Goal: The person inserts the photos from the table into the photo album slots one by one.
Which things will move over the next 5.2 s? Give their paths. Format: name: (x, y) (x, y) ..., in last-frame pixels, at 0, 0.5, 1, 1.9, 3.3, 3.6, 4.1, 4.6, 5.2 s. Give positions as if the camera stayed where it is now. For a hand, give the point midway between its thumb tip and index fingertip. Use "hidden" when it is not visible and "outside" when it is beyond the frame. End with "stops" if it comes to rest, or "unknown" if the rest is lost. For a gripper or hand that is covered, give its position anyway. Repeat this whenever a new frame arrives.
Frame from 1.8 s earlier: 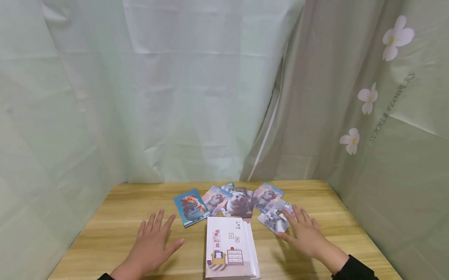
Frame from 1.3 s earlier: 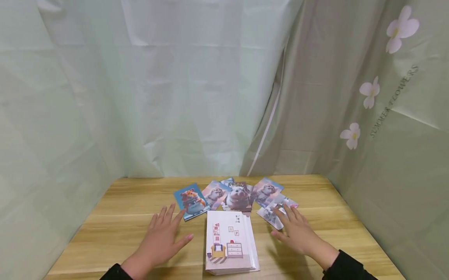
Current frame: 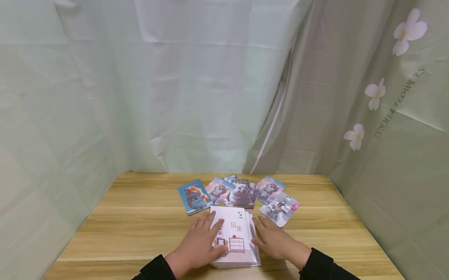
white illustrated photo album: (234, 236) (234, 235) (234, 235) (234, 233) (224, 233) (221, 233) (215, 233) (211, 233) (210, 234)
left hand: (218, 235) (228, 244) (227, 249) (226, 234) (190, 223) (183, 222) (173, 212) (165, 217) (163, 222)
right hand: (245, 230) (243, 232) (244, 234) (246, 236) (243, 236) stops

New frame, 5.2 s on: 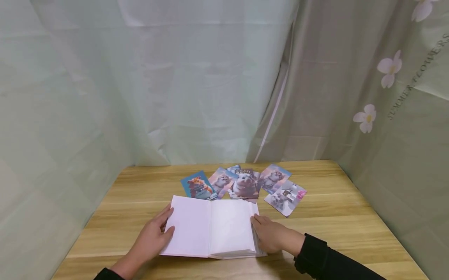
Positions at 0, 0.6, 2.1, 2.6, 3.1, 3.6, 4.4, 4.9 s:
left hand: (166, 218) (175, 231) (182, 232) (182, 233) (182, 234) (189, 239) (213, 250) (215, 246)

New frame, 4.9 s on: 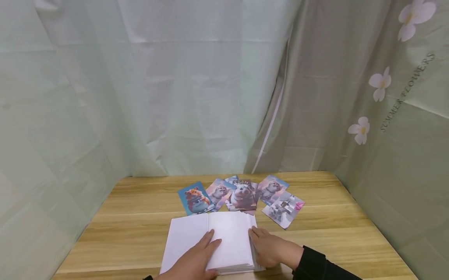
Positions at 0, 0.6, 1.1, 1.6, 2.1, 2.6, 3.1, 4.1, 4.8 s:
gray photo with bright pink corner: (283, 209) (283, 209) (283, 209) (283, 209) (283, 209) (281, 210) (282, 209) (287, 209) (292, 194)
right hand: (245, 245) (246, 245) (246, 243) (261, 222) (276, 210) (284, 205) (285, 207) (297, 208) (302, 185)

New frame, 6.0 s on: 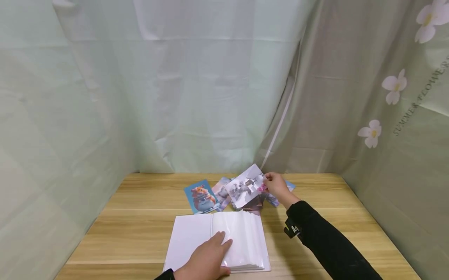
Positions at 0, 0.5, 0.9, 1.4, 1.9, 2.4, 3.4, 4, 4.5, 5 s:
gray photo with bright pink corner: (246, 186) (243, 189) (240, 189) (237, 192) (236, 191) (233, 195) (231, 195) (230, 198) (231, 199) (230, 203)
right hand: (256, 180) (253, 182) (248, 180) (243, 180) (243, 179) (239, 181) (231, 177) (230, 180) (230, 180) (227, 184)

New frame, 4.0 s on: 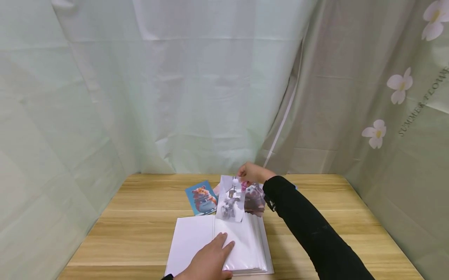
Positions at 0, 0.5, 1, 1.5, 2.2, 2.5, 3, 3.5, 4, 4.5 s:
gray photo with bright pink corner: (231, 199) (232, 200) (232, 204) (232, 213) (232, 222) (232, 226) (232, 229) (232, 230) (232, 230) (232, 235)
right hand: (231, 181) (231, 182) (228, 186) (227, 194) (227, 204) (227, 207) (227, 210) (223, 207) (220, 207) (220, 210)

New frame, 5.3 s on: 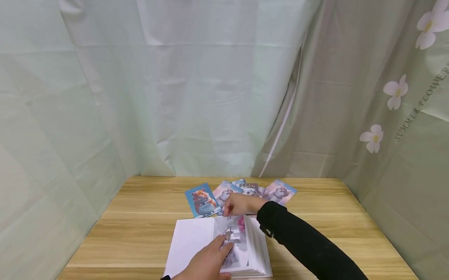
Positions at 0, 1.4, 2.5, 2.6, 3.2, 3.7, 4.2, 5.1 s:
left hand: (225, 264) (226, 257) (200, 237) (196, 237) (178, 247) (176, 259) stops
right hand: (219, 217) (226, 208) (259, 200) (261, 200) (269, 199) (276, 193) (283, 189) (278, 192)

